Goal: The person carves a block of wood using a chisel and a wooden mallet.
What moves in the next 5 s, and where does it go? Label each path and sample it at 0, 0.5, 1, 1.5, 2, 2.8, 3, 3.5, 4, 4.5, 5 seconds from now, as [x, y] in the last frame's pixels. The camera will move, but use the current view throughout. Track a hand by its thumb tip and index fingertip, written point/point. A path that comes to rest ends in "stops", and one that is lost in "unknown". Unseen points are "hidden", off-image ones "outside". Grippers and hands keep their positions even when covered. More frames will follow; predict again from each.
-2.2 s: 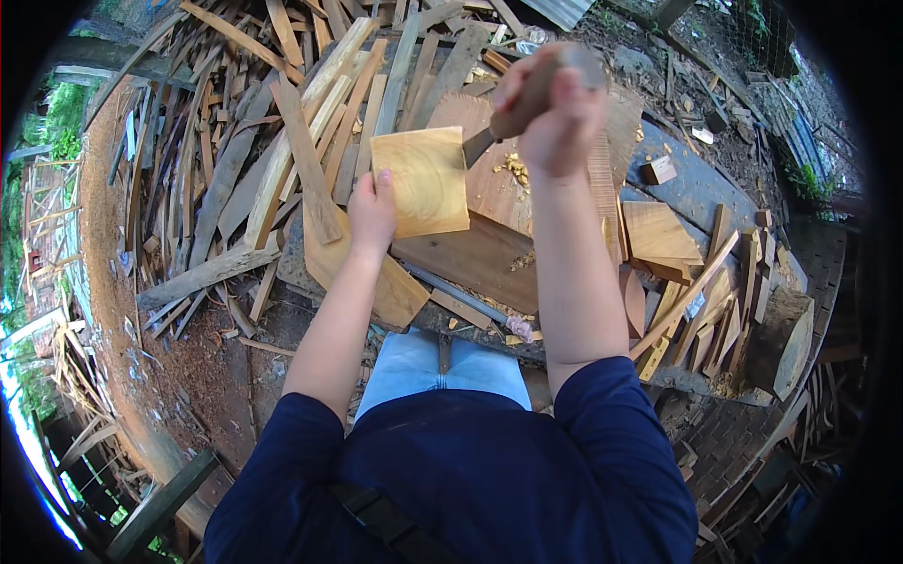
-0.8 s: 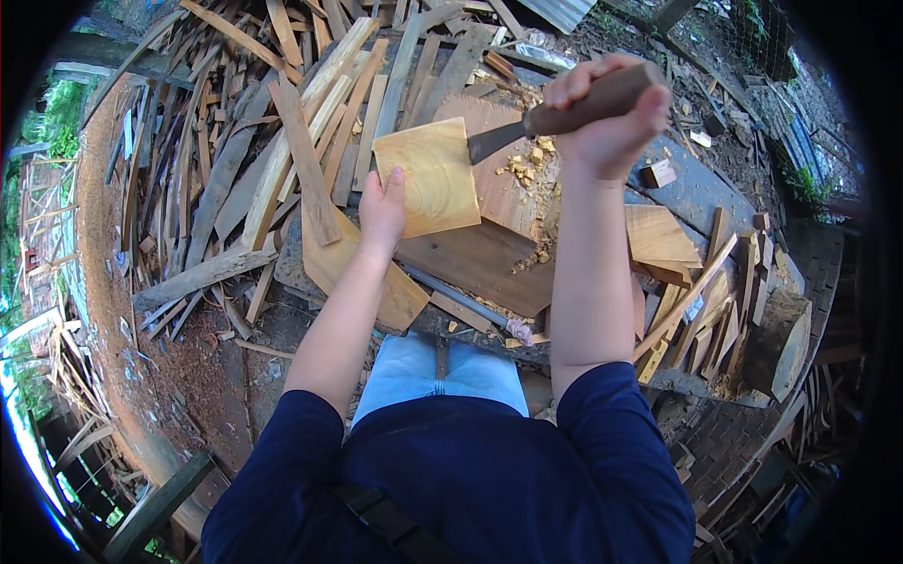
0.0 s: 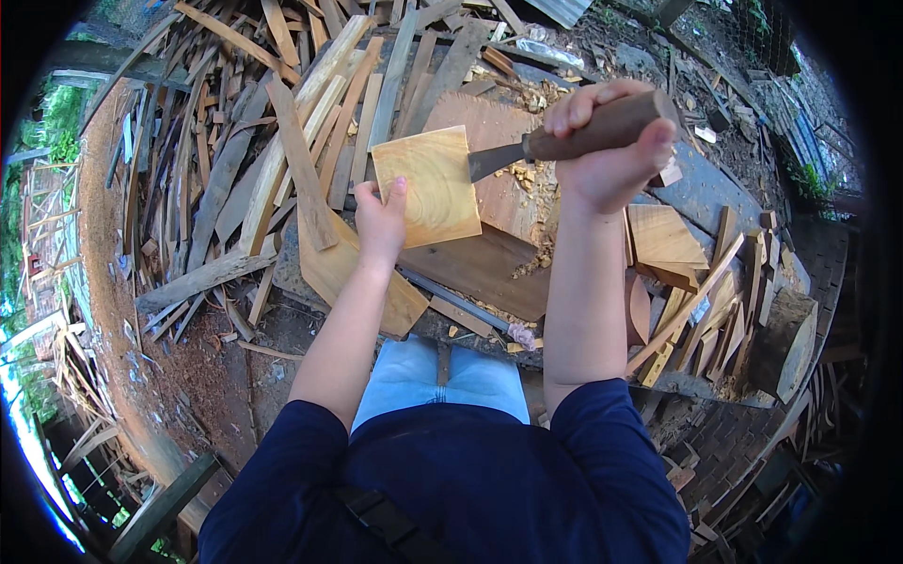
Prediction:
wide chisel with wooden handle: [562, 138] [545, 132] [543, 129] [541, 123] [546, 127] [549, 120] [532, 115] [535, 112] [533, 111] [529, 113] [529, 131]
left hand: [398, 180]/[381, 185] [398, 182]/[368, 163] [399, 184]/[368, 163] [400, 183]/[371, 162] [394, 184]/[366, 161] [392, 182]/[367, 160] [392, 181]/[367, 161] [393, 182]/[367, 162] [393, 184]/[365, 162] [392, 183]/[380, 162] [387, 180]/[380, 158]
right hand: [682, 139]/[609, 93] [643, 112]/[581, 90] [644, 105]/[581, 85] [641, 93]/[577, 80] [633, 103]/[565, 74] [642, 95]/[591, 69] [615, 76]/[570, 64] [621, 64]/[577, 60] [616, 65]/[573, 58] [601, 66]/[555, 58] [583, 94]/[557, 82]

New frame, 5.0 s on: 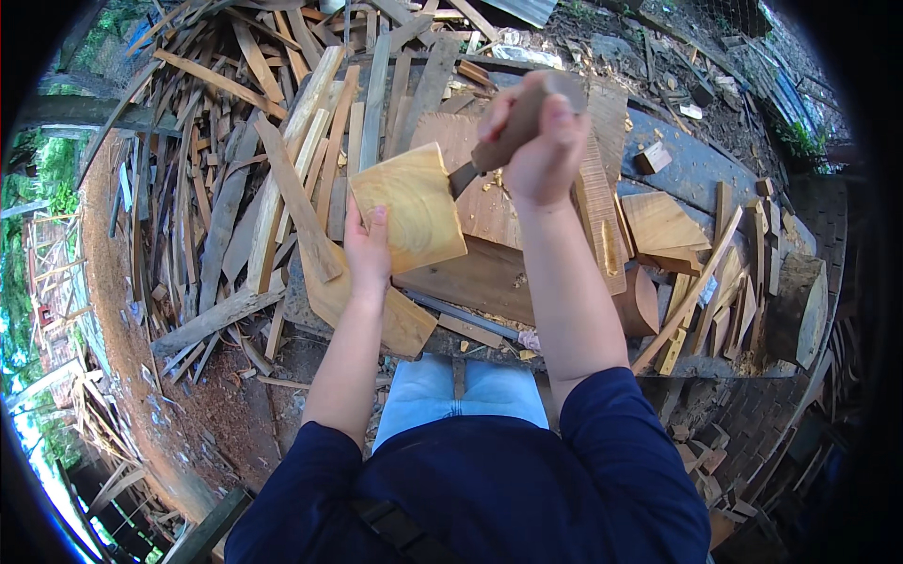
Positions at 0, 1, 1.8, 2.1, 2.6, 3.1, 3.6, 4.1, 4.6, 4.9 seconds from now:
square yellowish wood block: [409, 209] [358, 249] [280, 249] [283, 251] [299, 305] [308, 319] [308, 326] [318, 331] [316, 335] [311, 330]
wide chisel with wooden handle: [501, 144] [502, 316] [386, 378] [337, 381] [336, 388] [316, 397] [333, 390] [334, 390] [320, 384] [356, 315]
left hand: [379, 206]/[370, 185] [330, 264]/[344, 227] [245, 258]/[260, 221] [252, 264]/[280, 239] [271, 289]/[303, 303] [291, 310]/[321, 329] [306, 341]/[330, 334] [311, 345]/[338, 341] [296, 332]/[323, 357] [305, 338]/[329, 337]
right hand: [547, 99]/[522, 89] [515, 386]/[499, 327] [419, 443]/[428, 422] [380, 448]/[395, 432] [371, 466]/[396, 435] [375, 469]/[388, 449] [391, 463]/[404, 455] [407, 436]/[402, 429] [400, 424]/[396, 420] [430, 389]/[434, 377]

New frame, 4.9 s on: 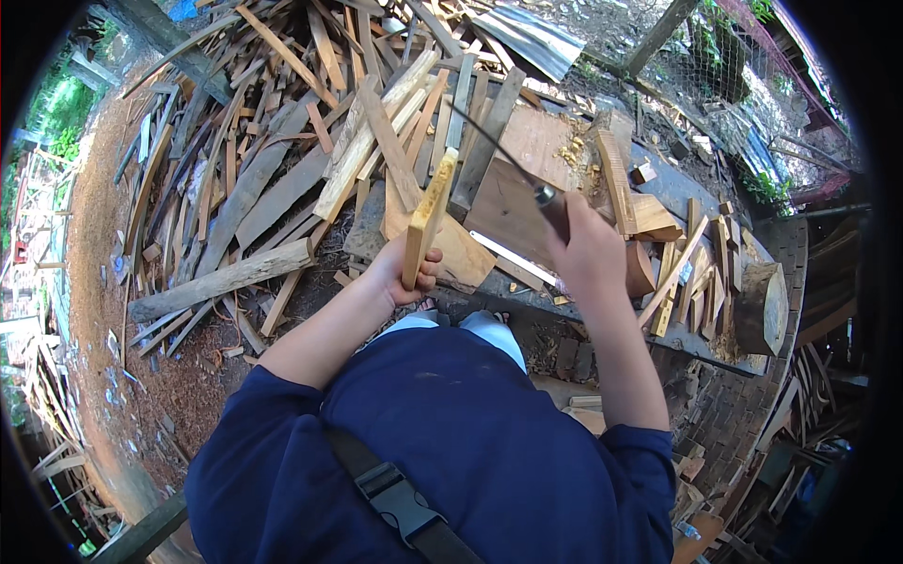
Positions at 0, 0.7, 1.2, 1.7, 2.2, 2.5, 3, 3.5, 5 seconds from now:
square yellowish wood block: [429, 217] [438, 232] [442, 225] [403, 186] [442, 198] [488, 251] [439, 288] [273, 392] [338, 245]
wide chisel with wooden handle: [521, 171] [488, 218] [563, 180] [536, 234] [546, 260] [573, 268] [538, 285] [440, 332] [487, 341]
left hand: [424, 221]/[440, 228] [423, 226]/[436, 252] [420, 212]/[434, 224] [370, 185]/[372, 176] [413, 208]/[399, 186] [469, 247]/[450, 227] [400, 315]/[378, 290] [269, 432]/[250, 392] [328, 238]/[372, 241]
right hand: [557, 231]/[569, 213] [537, 242]/[549, 223] [560, 234]/[574, 220] [523, 276]/[532, 266] [561, 316]/[569, 271] [589, 330]/[591, 280] [568, 342]/[556, 295] [502, 358]/[467, 323] [517, 368]/[514, 366]

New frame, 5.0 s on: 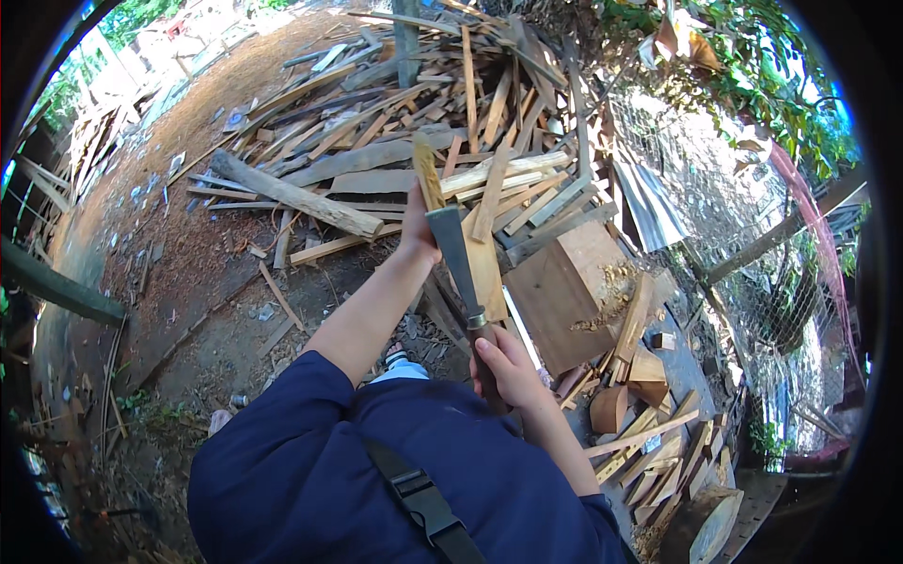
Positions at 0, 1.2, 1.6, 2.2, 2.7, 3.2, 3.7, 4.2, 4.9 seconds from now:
square yellowish wood block: [427, 180] [506, 228] [495, 215] [504, 214] [508, 237] [537, 312] [515, 229] [528, 276] [563, 334]
wide chisel with wooden handle: [470, 306] [543, 333] [535, 319] [539, 321] [573, 344] [627, 342] [570, 333] [614, 341] [621, 341]
left hand: [425, 174]/[448, 193] [480, 213]/[481, 219] [464, 200]/[466, 208] [479, 200]/[480, 204] [480, 205]/[482, 212] [528, 268]/[529, 273] [507, 210]/[524, 223] [526, 272]/[541, 289] [544, 279]/[564, 315]
right hand: [478, 340]/[475, 348] [532, 358]/[533, 363] [522, 345]/[523, 352] [530, 345]/[523, 354] [552, 361]/[558, 355] [591, 340]/[605, 338] [558, 366]/[559, 359] [592, 356]/[594, 351] [589, 356]/[606, 352]

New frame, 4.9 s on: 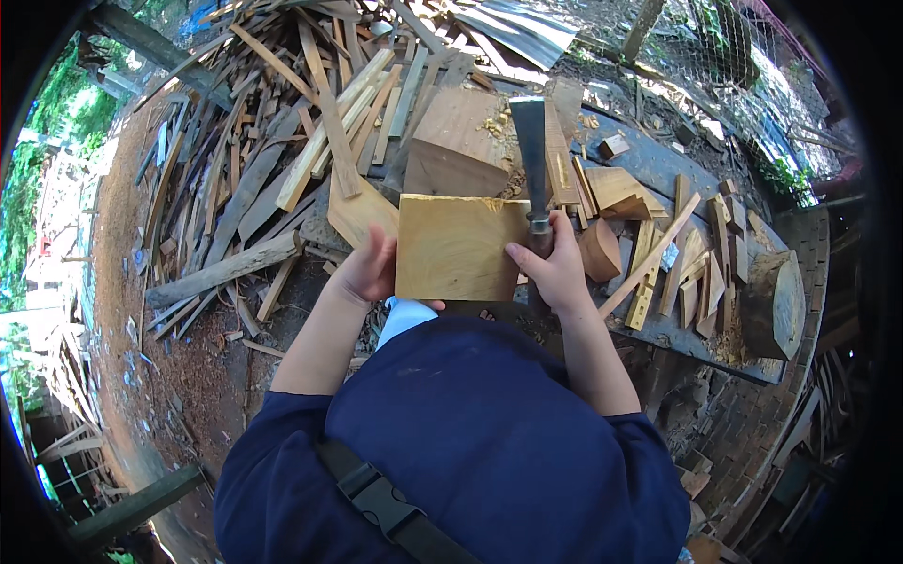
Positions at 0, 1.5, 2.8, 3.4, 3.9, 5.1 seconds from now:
square yellowish wood block: [459, 248] [371, 200] [373, 230] [371, 230] stops
wide chisel with wooden handle: [538, 204] [503, 130] [496, 135] stops
long thin metal file: [450, 241] [450, 241] [421, 208] [377, 208] [380, 255] [373, 206]
left hand: [378, 223]/[446, 227] [360, 213]/[356, 197] [369, 240]/[361, 235] [363, 243]/[357, 240] [362, 245]/[355, 243] [360, 245]/[348, 241]
right hand: [509, 247]/[531, 224] [520, 168]/[524, 159] [457, 266]/[464, 276] [411, 257]/[419, 262] [417, 272]/[422, 273] [400, 266]/[406, 272]

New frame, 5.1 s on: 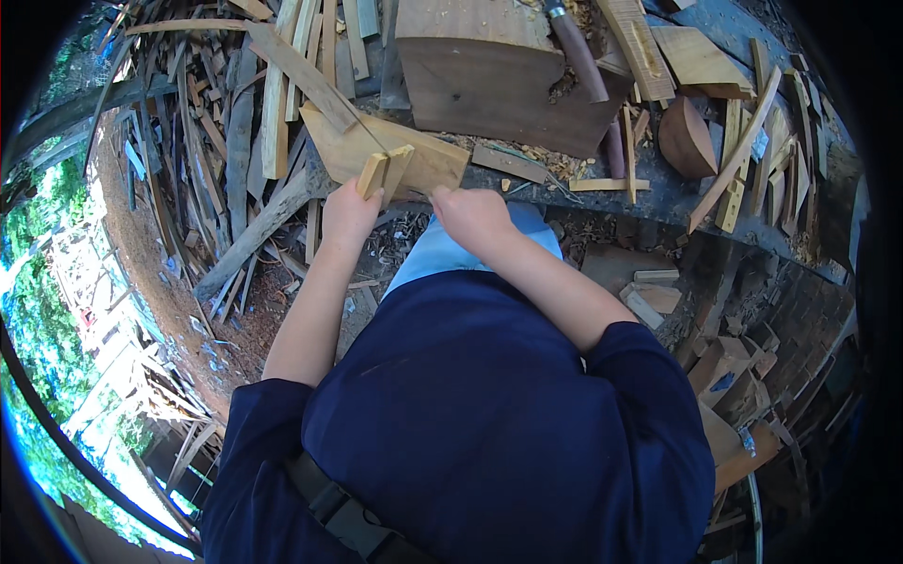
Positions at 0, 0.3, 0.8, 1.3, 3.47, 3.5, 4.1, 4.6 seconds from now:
long thin metal file: [378, 144] [368, 148] [376, 145] [355, 182] [383, 150] [383, 151] [373, 138] [387, 144]
right hand: [441, 205]/[451, 209] [439, 200]/[446, 199] [431, 186]/[437, 186] [411, 205]/[421, 206] [444, 188]/[446, 189] [453, 195]/[454, 196] [442, 191]/[444, 190] [461, 205]/[461, 202]

